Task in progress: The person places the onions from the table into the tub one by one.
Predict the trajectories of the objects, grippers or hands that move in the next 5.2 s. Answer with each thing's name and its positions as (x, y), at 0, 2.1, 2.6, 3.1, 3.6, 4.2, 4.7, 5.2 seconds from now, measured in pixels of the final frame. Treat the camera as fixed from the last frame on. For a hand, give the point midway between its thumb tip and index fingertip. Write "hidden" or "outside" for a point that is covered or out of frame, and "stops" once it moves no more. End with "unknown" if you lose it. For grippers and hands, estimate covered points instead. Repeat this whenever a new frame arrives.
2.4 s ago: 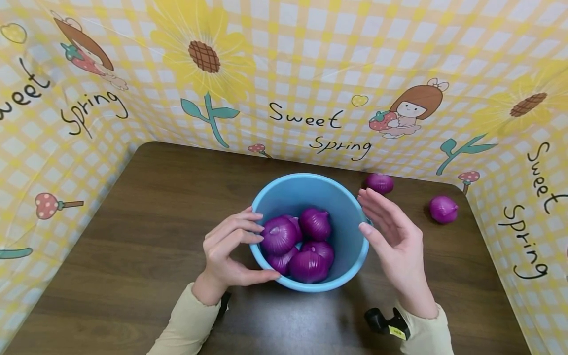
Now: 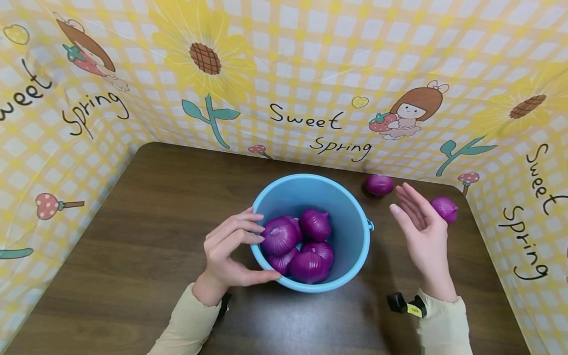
right hand: (386, 195) (379, 188) (378, 185) (376, 182) (370, 180) stops

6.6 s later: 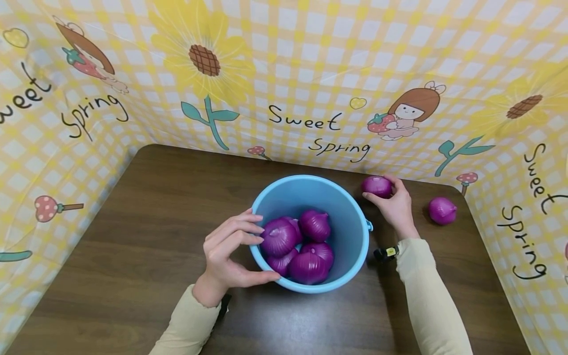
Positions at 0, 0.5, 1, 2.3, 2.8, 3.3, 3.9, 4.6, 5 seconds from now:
purple onion: (377, 186) (376, 184) (376, 181) (376, 175) (376, 176) (374, 180) (373, 185) (365, 198) (358, 206)
right hand: (365, 184) (363, 181) (363, 178) (365, 171) (365, 173) (362, 178) (361, 185) (354, 197) (347, 206)

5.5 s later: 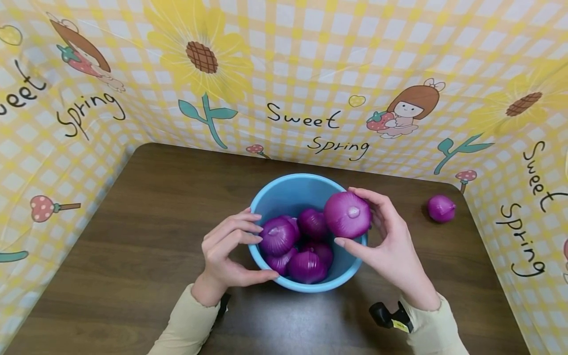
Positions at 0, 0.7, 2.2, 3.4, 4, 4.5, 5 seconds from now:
purple onion: (347, 215) (342, 224) (329, 237) stops
right hand: (336, 215) (331, 224) (346, 214) (352, 210) (361, 206) (381, 196) (393, 189)

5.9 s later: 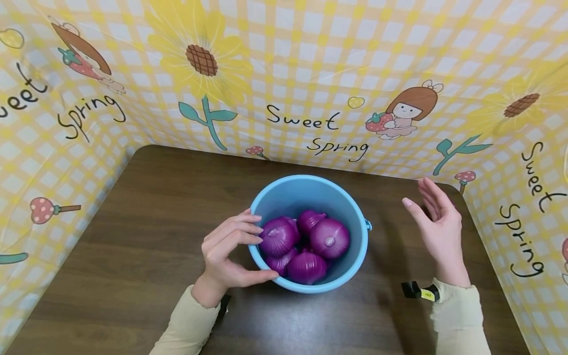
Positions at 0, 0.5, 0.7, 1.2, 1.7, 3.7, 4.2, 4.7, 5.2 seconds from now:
right hand: (404, 189) (414, 194) (418, 196) (429, 201) (435, 205) (434, 204) (432, 203) stops

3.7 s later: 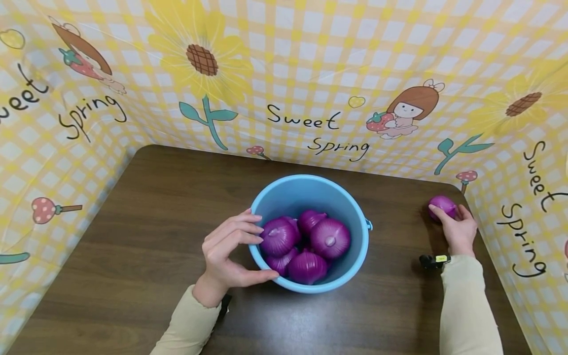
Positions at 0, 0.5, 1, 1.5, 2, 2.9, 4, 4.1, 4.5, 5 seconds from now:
purple onion: (442, 208) (442, 208) (442, 208) (438, 207) (434, 206) (415, 198) (399, 197) (398, 196) (396, 194) (395, 190)
right hand: (435, 204) (434, 203) (433, 203) (430, 203) (425, 201) (405, 194) (389, 193) (389, 192) (387, 191) (386, 187)

